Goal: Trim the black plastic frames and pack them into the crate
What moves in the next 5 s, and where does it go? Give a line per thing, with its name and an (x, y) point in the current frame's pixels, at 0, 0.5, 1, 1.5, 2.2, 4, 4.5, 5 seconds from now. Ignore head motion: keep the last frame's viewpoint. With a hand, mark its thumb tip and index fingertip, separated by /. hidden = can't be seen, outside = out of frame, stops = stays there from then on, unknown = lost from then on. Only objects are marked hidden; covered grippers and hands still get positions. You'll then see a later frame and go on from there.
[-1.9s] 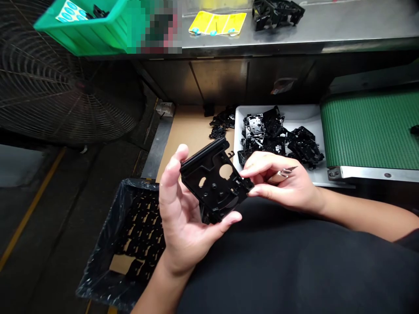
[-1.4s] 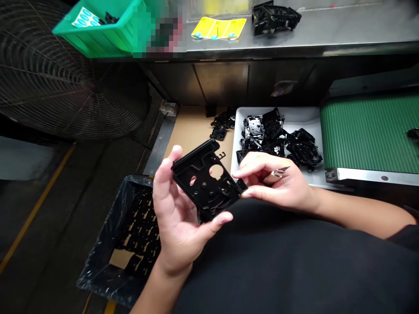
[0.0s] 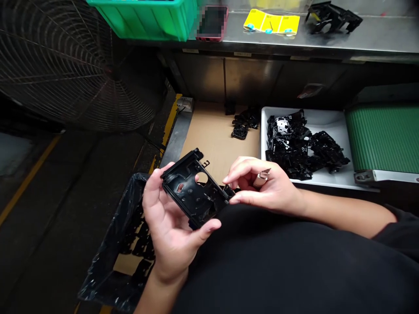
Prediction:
black plastic frame: (194, 189) (167, 190) (108, 238) (98, 241) (85, 258) (83, 258) (47, 268) (74, 246)
small metal trimming knife: (263, 175) (218, 185) (151, 219) (132, 224) (115, 236) (131, 225) (121, 224) (130, 216)
left hand: (225, 229)/(157, 173) (171, 218)/(149, 176) (125, 247)/(74, 236) (112, 249)/(68, 241) (95, 263)/(51, 263) unknown
right hand: (231, 210)/(226, 189) (194, 209)/(186, 196) (139, 245)/(132, 235) (123, 248)/(120, 237) (112, 257)/(106, 249) (114, 251)/(107, 240) (97, 255)/(92, 244) (107, 251)/(104, 234)

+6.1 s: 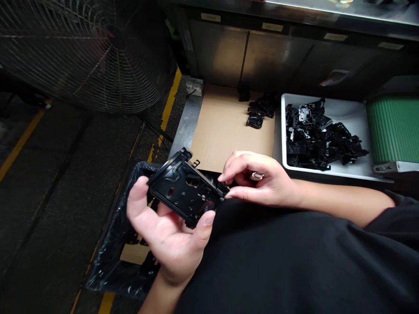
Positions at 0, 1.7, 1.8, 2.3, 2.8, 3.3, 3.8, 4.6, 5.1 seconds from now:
black plastic frame: (255, 120) (255, 120) (255, 120) (253, 118) (246, 125) (295, 141) (297, 134) (314, 138) (311, 141)
small metal trimming knife: (257, 176) (190, 205) (200, 196) (285, 159) (313, 145) hidden hidden outside (410, 132)
black plastic frame piece: hidden hidden hidden hidden (254, 129) (264, 124) stops
right hand: (226, 201)/(221, 185) (184, 216)/(182, 213) (193, 208)/(190, 203) (273, 168)/(270, 160) (303, 150)/(302, 145) (318, 125)/(307, 118) (373, 108)/(345, 107) (369, 137)/(357, 139) (375, 140)/(357, 145)

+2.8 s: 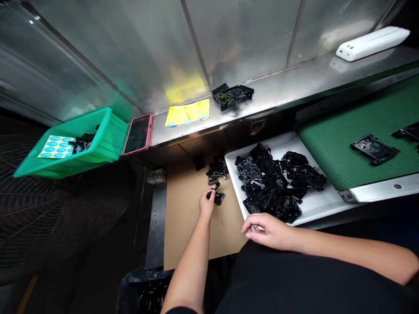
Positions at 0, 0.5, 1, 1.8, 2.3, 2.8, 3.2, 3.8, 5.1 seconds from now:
black plastic frame: (213, 194) (238, 231) (228, 237) (235, 251) (238, 249) (245, 250) (250, 244) (262, 274) (257, 237)
small metal trimming knife: (257, 229) hidden hidden (315, 230) (304, 238) (292, 246) (307, 253) (310, 247) (311, 238)
left hand: (214, 188)/(212, 187) (222, 225)/(232, 225) (231, 261)/(205, 224) (255, 275)/(208, 232) (254, 271)/(214, 230) (256, 292)/(223, 235) outside/(218, 232) outside/(242, 249) (264, 262)/(256, 233)
right hand: (248, 242)/(245, 236) (240, 224)/(232, 212) (256, 225)/(239, 222) (263, 267)/(262, 261) (269, 271)/(267, 265) (280, 272)/(262, 242) (287, 294)/(280, 258) (301, 295)/(273, 244) (287, 261)/(282, 244)

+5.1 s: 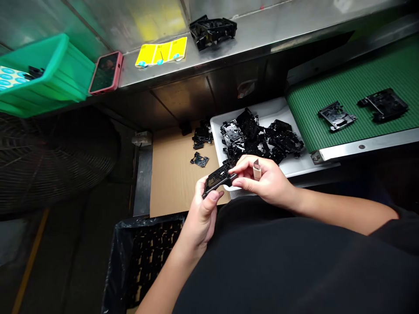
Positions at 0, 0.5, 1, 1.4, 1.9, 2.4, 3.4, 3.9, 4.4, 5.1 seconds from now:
black plastic frame: (218, 179) (215, 181) (215, 186) (215, 190) (215, 197) (214, 200) (184, 208) (144, 227) (100, 255) (54, 292)
small metal trimming knife: (257, 169) (255, 179) (265, 182) (267, 183) (271, 190) (268, 191) (246, 195) (208, 208) (166, 230) (110, 262)
left hand: (213, 190)/(216, 175) (223, 202)/(199, 166) (230, 220)/(185, 174) (234, 225)/(208, 202) (239, 233)/(184, 195) (241, 237)/(183, 197) (211, 250)/(146, 196) (181, 265)/(99, 220) (145, 288)/(47, 255) outside
right hand: (230, 185)/(232, 176) (233, 197)/(227, 184) (241, 204)/(234, 189) (243, 205)/(236, 189) (246, 213)/(237, 197) (245, 214)/(235, 199) (220, 224)/(214, 208) (182, 241)/(176, 224) (139, 266)/(131, 250) (90, 302)/(77, 287)

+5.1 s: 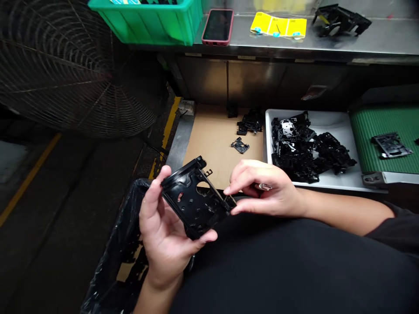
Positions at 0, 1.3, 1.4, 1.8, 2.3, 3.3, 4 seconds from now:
black plastic frame: (196, 197) (117, 240) (112, 237) (101, 233) (121, 254) (129, 274) (109, 272)
small metal trimming knife: (263, 187) (146, 231) (155, 221) (208, 185) (214, 183) (221, 183) (220, 182)
left hand: (224, 236)/(156, 184) (125, 236)/(106, 233) (122, 234)/(99, 232) (120, 228)/(84, 227) (128, 250)/(108, 247) (133, 274)/(126, 271) (122, 266)/(94, 269)
right hand: (233, 216)/(227, 198) (136, 251)/(134, 243) (144, 237)/(146, 231) (196, 188)/(208, 189) (203, 184)/(213, 186) (211, 180)/(220, 184) (210, 180)/(216, 183)

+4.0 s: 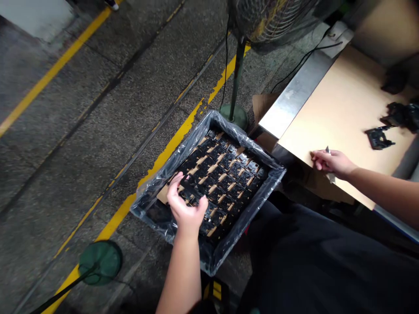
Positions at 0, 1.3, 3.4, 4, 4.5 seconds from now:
black plastic frame: (191, 193) (256, 160) outside (408, 107) (367, 116)
small metal trimming knife: (329, 162) (327, 159) (319, 155) stops
left hand: (203, 194)/(178, 181) (259, 153)/(250, 150) (413, 78)/(412, 98) outside/(383, 110) (353, 102)/(362, 106)

